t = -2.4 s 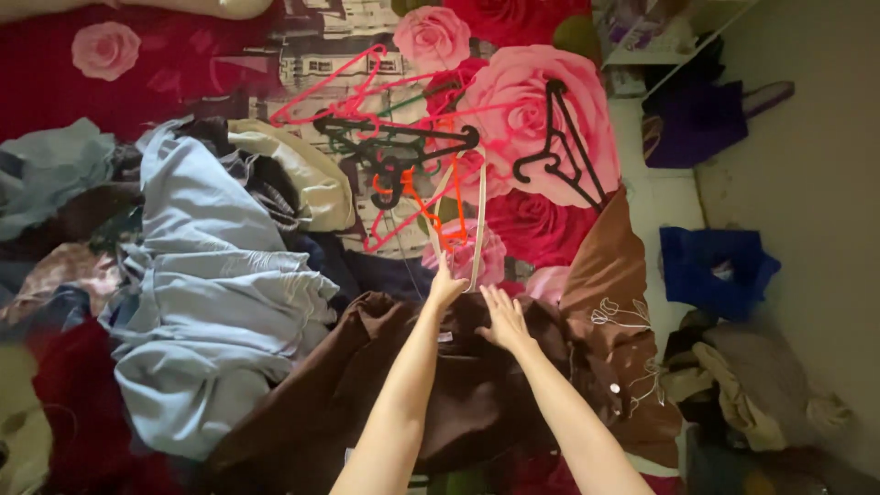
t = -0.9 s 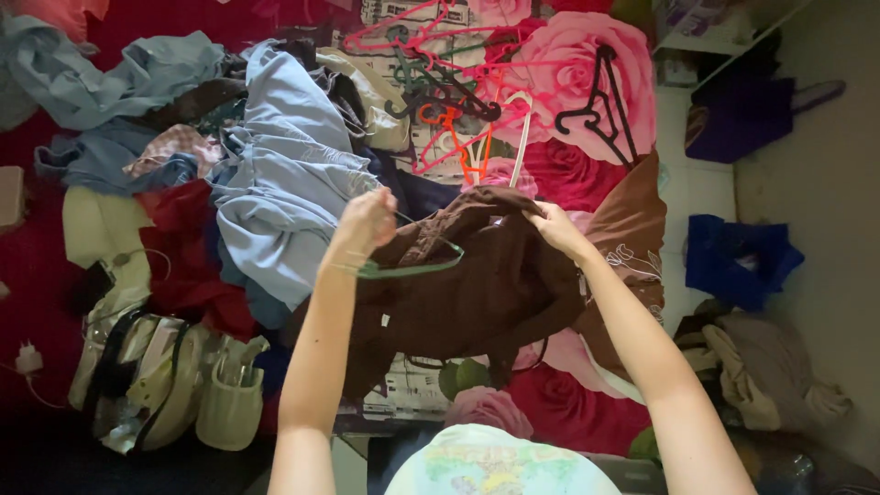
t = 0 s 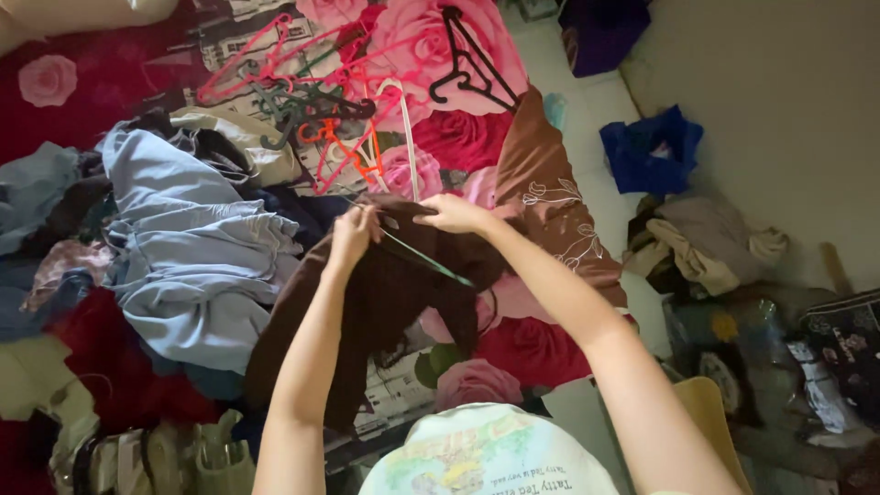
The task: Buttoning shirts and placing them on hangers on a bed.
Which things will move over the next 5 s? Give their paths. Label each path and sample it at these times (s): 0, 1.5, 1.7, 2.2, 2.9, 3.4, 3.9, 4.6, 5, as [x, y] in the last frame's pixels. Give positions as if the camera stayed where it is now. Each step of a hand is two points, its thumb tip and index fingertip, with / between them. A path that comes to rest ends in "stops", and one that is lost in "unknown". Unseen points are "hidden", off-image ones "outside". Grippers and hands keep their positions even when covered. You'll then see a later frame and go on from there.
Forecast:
dark brown button-up shirt: [392, 282] [297, 334] [298, 328] [312, 303] [314, 301] [342, 325] [367, 292] [393, 335] [369, 324]
thin green wire hanger: [399, 245] [260, 242] [259, 237] [281, 214] hidden hidden [357, 114] [361, 122] [346, 157]
left hand: [374, 209]/[380, 224] [179, 232]/[205, 244] [176, 226]/[201, 238] [212, 202]/[213, 217] [220, 194]/[214, 211] [283, 188]/[268, 189] [264, 188]/[219, 174] [332, 135]/[271, 86] [274, 61]/[292, 57]
right hand: [418, 224]/[417, 214] [364, 152]/[336, 138] [350, 139]/[330, 120] [389, 124]/[370, 117] [405, 210]/[405, 183] [335, 200]/[331, 174] [392, 141]/[392, 119] [410, 133]/[400, 118] [443, 111]/[452, 113]

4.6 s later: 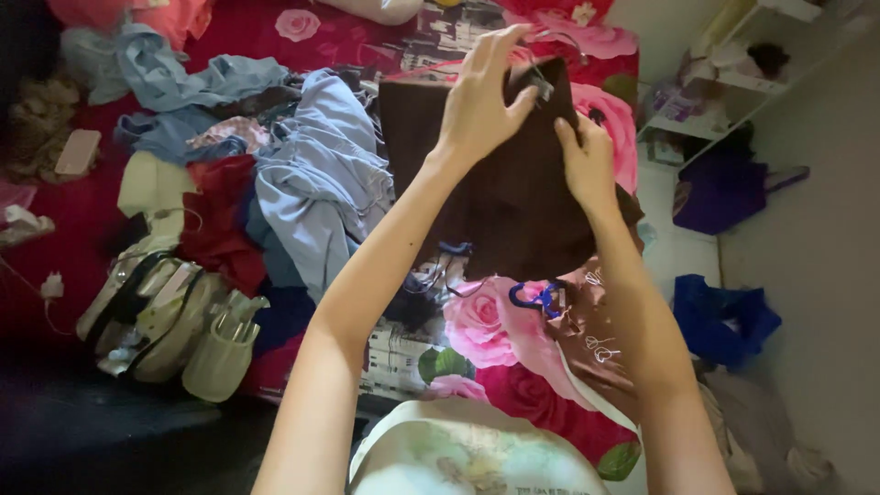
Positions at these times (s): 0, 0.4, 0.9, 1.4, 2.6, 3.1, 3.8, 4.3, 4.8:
dark brown button-up shirt: [509, 193] [492, 187] [468, 161] [476, 178] [560, 177] [543, 185] [570, 205] [532, 200] [526, 201]
thin green wire hanger: [539, 94] [526, 100] [502, 85] [524, 80] [631, 130] [630, 154] [627, 149] [596, 135] [560, 122]
left hand: [529, 81]/[521, 36] [531, 25]/[534, 33] outside/[481, 3] outside/[539, 23] [466, 130]/[451, 105] [403, 33]/[396, 38] [423, 99]/[425, 91] [390, 92]/[396, 88] [526, 84]/[528, 66]
right hand: [558, 123]/[552, 116] [581, 127]/[583, 135] [592, 128]/[588, 130] [529, 113]/[543, 72] [672, 31]/[654, 60] [659, 78]/[647, 98] [647, 76]/[638, 94] [622, 76]/[617, 91] [599, 71]/[595, 84]

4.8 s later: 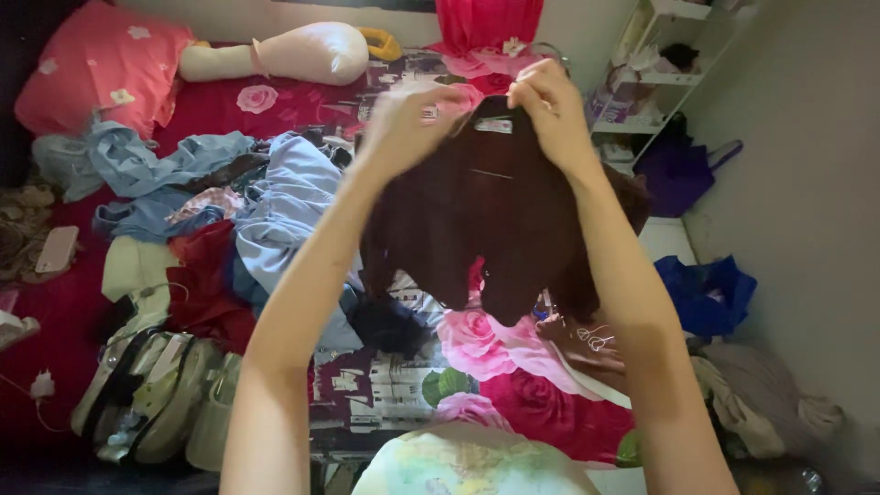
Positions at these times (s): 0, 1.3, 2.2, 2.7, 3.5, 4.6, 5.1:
dark brown button-up shirt: [481, 213] [450, 181] [488, 169] [517, 176] [463, 292] [482, 310] [480, 303]
thin green wire hanger: [495, 138] [447, 95] [507, 99] [556, 120] hidden [489, 243] [489, 243]
left hand: [456, 110]/[455, 95] [436, 53]/[425, 50] [418, 79]/[416, 69] [374, 107]/[369, 101] [446, 249]/[446, 236] [475, 241]/[477, 242] [482, 291]/[473, 283]
right hand: [517, 88]/[518, 99] [568, 144]/[563, 131] [580, 95]/[583, 90] [672, 136]/[677, 128] [500, 252]/[507, 245] [494, 252]/[490, 251] [486, 301]/[493, 293]

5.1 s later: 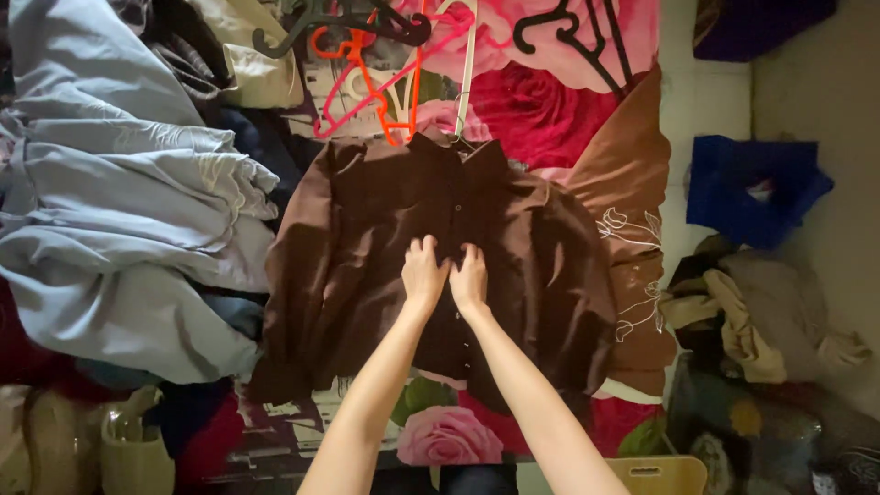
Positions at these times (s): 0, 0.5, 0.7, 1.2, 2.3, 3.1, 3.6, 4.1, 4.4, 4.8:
dark brown button-up shirt: [443, 268] [450, 251] [450, 243] [455, 249] [447, 239] stops
left hand: [446, 254]/[433, 242] [439, 276]/[437, 266] [438, 251]/[440, 244] [458, 181]/[449, 164] [437, 193]/[435, 189] [439, 196]/[435, 192] [439, 194]/[433, 194] [444, 201]/[439, 198] stops
right hand: [452, 257]/[463, 243] [457, 277]/[460, 277] [469, 248]/[471, 247] [477, 187]/[489, 167] [460, 197]/[461, 196] [453, 198]/[451, 192] [454, 198]/[454, 197] stops

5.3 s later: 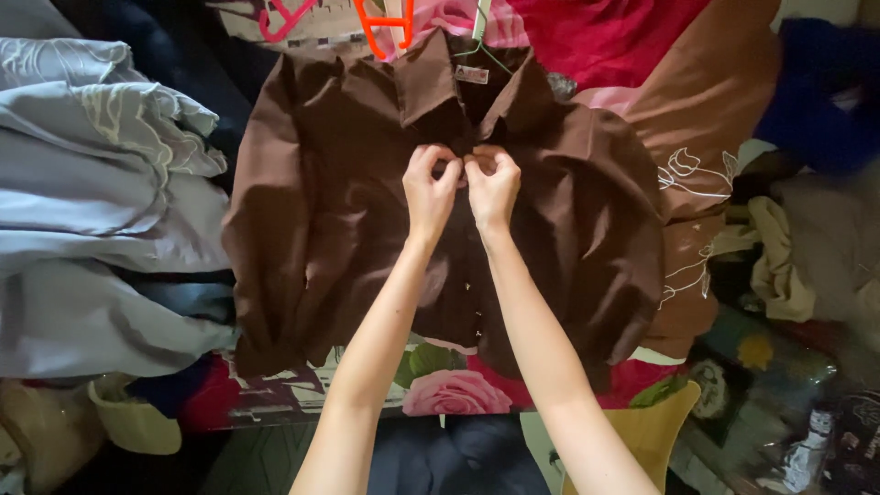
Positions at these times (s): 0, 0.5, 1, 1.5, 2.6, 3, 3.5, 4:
dark brown button-up shirt: [457, 213] [457, 213] [454, 210] [456, 206] [458, 205] [460, 199] [457, 194] [447, 192]
left hand: [456, 160]/[454, 158] [466, 179]/[461, 173] [433, 182]/[432, 174] [452, 193]/[443, 186] [463, 191]/[457, 187] [457, 183]/[453, 181] [430, 273]/[416, 258] [395, 325]/[406, 298]
right hand: [469, 154]/[472, 151] [487, 185]/[486, 176] [465, 191]/[468, 186] [471, 185]/[472, 180] [466, 184]/[471, 179] [469, 181]/[473, 173] [477, 273]/[490, 266] [485, 306]/[483, 299]

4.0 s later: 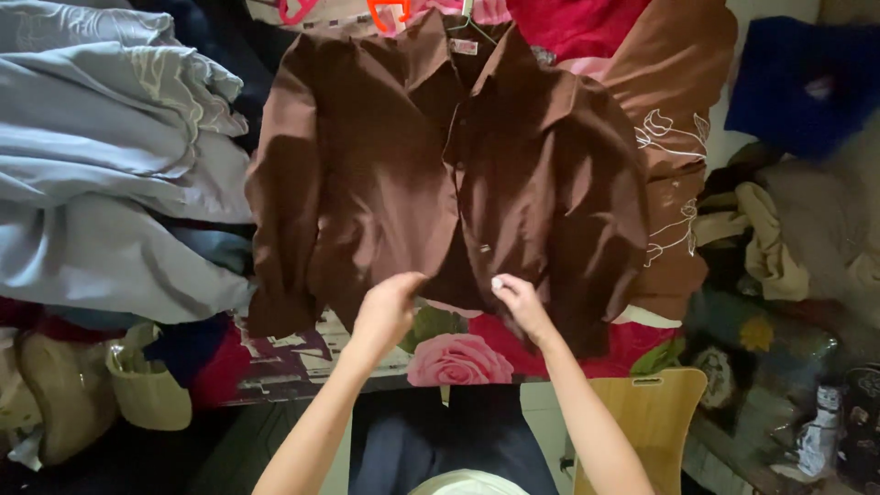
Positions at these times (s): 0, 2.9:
dark brown button-up shirt: [454, 179] outside

